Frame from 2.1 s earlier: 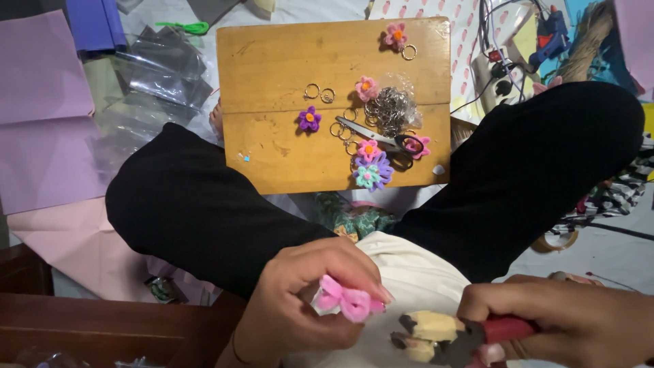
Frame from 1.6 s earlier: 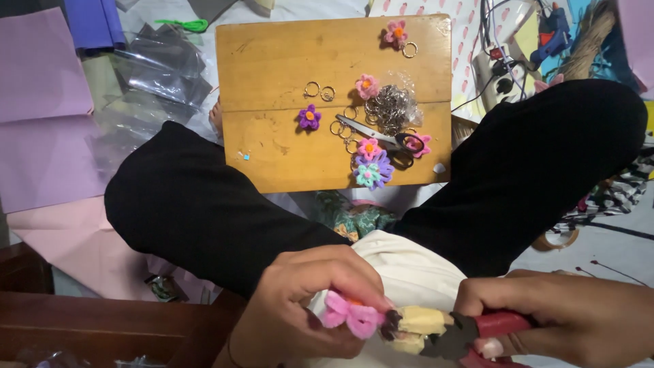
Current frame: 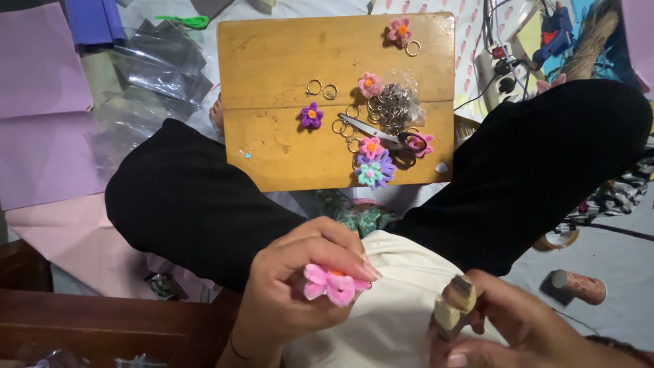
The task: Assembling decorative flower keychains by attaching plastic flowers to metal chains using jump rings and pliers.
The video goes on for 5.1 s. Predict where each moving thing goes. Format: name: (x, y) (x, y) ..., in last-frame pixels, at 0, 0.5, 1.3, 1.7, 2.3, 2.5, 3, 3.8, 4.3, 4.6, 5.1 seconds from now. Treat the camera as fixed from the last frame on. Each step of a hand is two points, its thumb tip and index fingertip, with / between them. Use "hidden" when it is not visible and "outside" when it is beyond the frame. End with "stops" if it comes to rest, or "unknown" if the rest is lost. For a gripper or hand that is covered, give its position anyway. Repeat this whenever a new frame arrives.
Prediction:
pink flower keychain: (334, 284) (336, 280) (359, 297) (374, 302) (379, 291) (385, 291) (396, 308) (339, 321) (339, 310) (335, 304) (341, 321)
red-handled pliers with taped jaws: (452, 317) (433, 329) (523, 306) (490, 320) (471, 306) (496, 291) (499, 278) (455, 317) (466, 307) (469, 331) (451, 335)
left hand: (356, 304)/(363, 277) (347, 302)/(351, 271) (384, 314)/(378, 285) (404, 307)/(393, 282) (400, 300)/(394, 271) (408, 295)/(394, 267) (413, 298)/(405, 278) (347, 317)/(361, 301) (350, 312)/(360, 300) (364, 301)/(354, 293) (363, 322)/(361, 311)
right hand: (453, 357)/(442, 319) outside/(410, 326) (439, 319)/(438, 282) (416, 289)/(421, 274) (416, 283)/(419, 269) (424, 285)/(428, 269) (428, 290)/(429, 270) (430, 283)/(441, 319) (463, 354)/(447, 294) (467, 349)/(443, 319) (466, 343)/(437, 326)

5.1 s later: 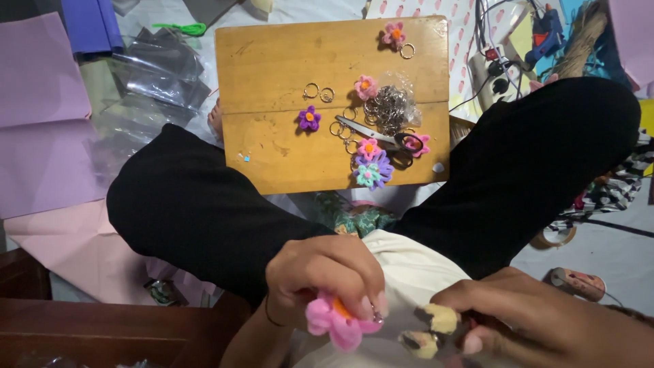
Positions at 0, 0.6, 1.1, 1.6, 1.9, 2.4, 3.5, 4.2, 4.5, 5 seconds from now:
pink flower keychain: (342, 319) (359, 345) (358, 345) (360, 347) (361, 347) (360, 346) (355, 344) (361, 342) (354, 324) (358, 324)
red-handled pliers with taped jaws: (450, 332) (448, 349) (452, 355) (453, 357) (453, 358) (451, 358) (446, 359) (451, 356) (438, 349) (437, 347)
left hand: (363, 320)/(362, 309) (383, 356)/(384, 338) outside/(389, 351) outside/(393, 351) outside/(394, 353) outside/(392, 350) (380, 366)/(386, 346) (387, 362)/(390, 348) (383, 333)/(380, 321) (374, 338)/(380, 321)
right hand: (464, 339)/(436, 324) (466, 352)/(450, 358) (466, 364)/(449, 362) outside/(437, 351) outside/(431, 349) outside/(423, 349) (438, 367)/(414, 342) (455, 360)/(424, 337) outside/(406, 346) (446, 355)/(440, 360)

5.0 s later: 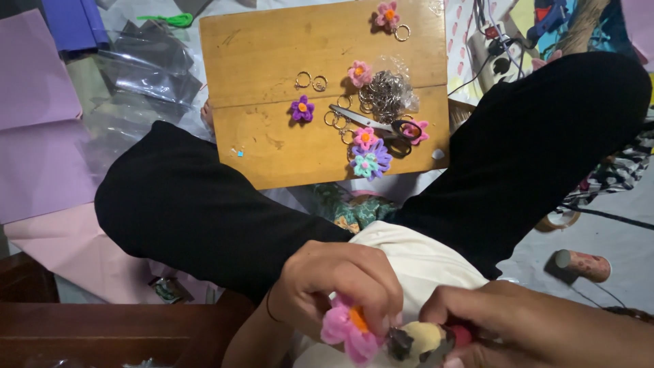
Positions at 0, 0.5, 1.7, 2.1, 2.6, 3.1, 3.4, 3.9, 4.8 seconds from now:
pink flower keychain: (350, 328) (343, 322) (395, 319) (406, 324) (418, 311) (418, 301) (424, 288) (413, 296) (414, 279)
red-handled pliers with taped jaws: (437, 342) (453, 352) (496, 298) (506, 272) (509, 235) (510, 244) (514, 228) (533, 267) (528, 291)
left hand: (367, 343)/(374, 324) (361, 332)/(366, 319) (413, 324)/(410, 292) (419, 325)/(423, 305) (420, 335)/(422, 275) (437, 316)/(428, 280) (436, 293)/(427, 277) (429, 309)/(424, 305) (427, 305)/(419, 293)
right hand: (447, 351)/(440, 355) (461, 350)/(449, 357) (450, 320)/(445, 294) (460, 318)/(448, 291) (461, 297)/(459, 286) (456, 296)/(454, 277) (464, 286)/(453, 275) (465, 317)/(453, 283) (456, 313)/(454, 286)

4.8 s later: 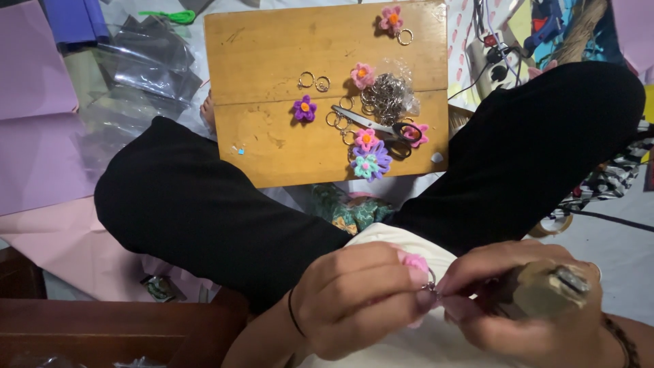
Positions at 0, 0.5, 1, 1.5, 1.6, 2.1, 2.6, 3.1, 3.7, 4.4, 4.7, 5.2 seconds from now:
pink flower keychain: (416, 278) (417, 285) (416, 279) (420, 273) (420, 273) (416, 288) (402, 316) (402, 313) (389, 298) (392, 278) (388, 280) (391, 300)
red-handled pliers with taped jaws: (526, 291) (528, 300) (519, 273) (514, 266) (513, 264) (492, 311) (535, 288) (476, 311) (459, 310) (460, 323) (484, 285) (485, 311)
left hand: (430, 303)/(424, 291) (432, 302)/(438, 311) (435, 313)/(443, 311) (429, 309)/(437, 304) (428, 309)/(434, 307) (413, 340)/(415, 325) (392, 333)/(378, 316) (403, 317)/(378, 290) (405, 307)/(391, 284) (405, 295)/(415, 274) (408, 301)/(407, 281) (407, 325)/(409, 304)
right hand: (455, 313)/(454, 286) (459, 319)/(462, 294) (462, 317)/(456, 301) (456, 315)/(453, 302) (457, 318)/(457, 304) (519, 340)/(476, 307) (477, 324)/(464, 288) (464, 345)/(432, 307) (437, 350)/(431, 289) (447, 327)/(438, 274) (459, 334)/(449, 276) (471, 351)/(452, 303)

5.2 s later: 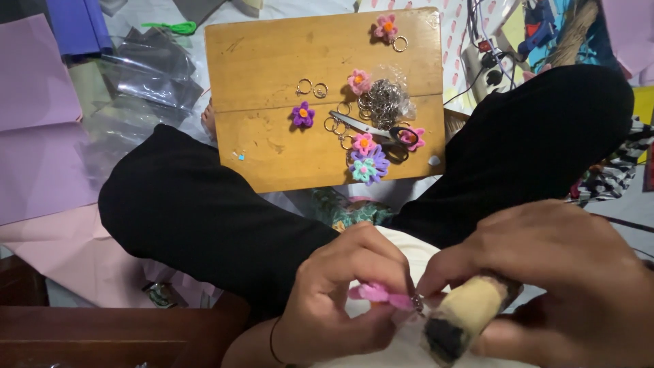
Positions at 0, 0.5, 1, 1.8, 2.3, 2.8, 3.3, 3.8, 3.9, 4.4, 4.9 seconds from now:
pink flower keychain: (385, 296) (385, 298) (381, 279) (384, 243) (382, 239) (381, 240) (384, 236) (382, 236) (382, 236) (390, 237) (390, 244)
red-handled pliers with taped jaws: (475, 305) (475, 327) (458, 321) (446, 272) (437, 285) (448, 281) (464, 246) (459, 255) (459, 257) (476, 253) (486, 287)
left hand: (401, 320)/(402, 299) (408, 319)/(403, 304) (395, 297)/(402, 280) (391, 257)/(408, 221) (396, 251)/(399, 222) (401, 252)/(395, 227) (404, 250)/(396, 218) (401, 249)/(397, 225) (401, 249)/(400, 225) (409, 252)/(401, 224) (408, 251)/(402, 232)
right hand: (463, 344)/(444, 298) (443, 350)/(442, 303) (442, 320)/(427, 280) (418, 277)/(423, 238) (415, 265)/(427, 237) (417, 278)/(430, 241) (427, 265)/(432, 230) (420, 268)/(428, 230) (419, 268)/(428, 232) (427, 268)/(433, 229) (438, 278)/(432, 240)

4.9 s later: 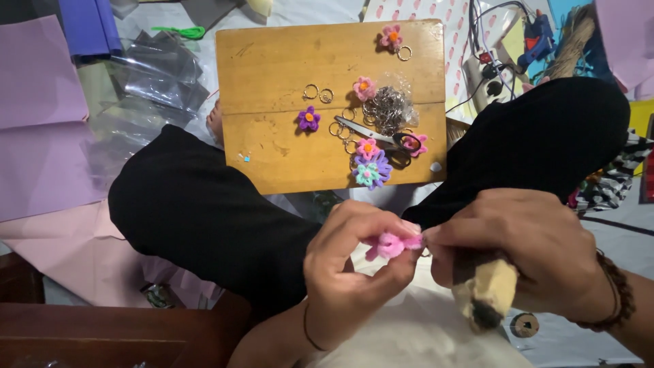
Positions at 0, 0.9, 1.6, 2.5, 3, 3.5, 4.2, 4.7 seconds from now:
pink flower keychain: (394, 244) (433, 314) (429, 308) (419, 295) (419, 278) (420, 270) (413, 307) (373, 286)
red-handled pliers with taped jaws: (488, 286) (533, 283) (522, 298) (534, 331) (514, 310) (507, 306) (491, 280) (505, 288)
left hand: (413, 251)/(408, 232) (449, 309)/(449, 307) (452, 320)/(444, 324) (439, 305)/(453, 311) (437, 297)/(448, 296) (442, 304)/(442, 281) (433, 301)/(430, 283) (408, 298)/(392, 284)
right hand: (441, 278)/(436, 241) (488, 304)/(468, 309) (485, 337)/(487, 290) (475, 335)/(473, 322) (473, 332)/(472, 304) (472, 322)/(469, 296) (478, 339)/(476, 281) (516, 316)/(490, 279)

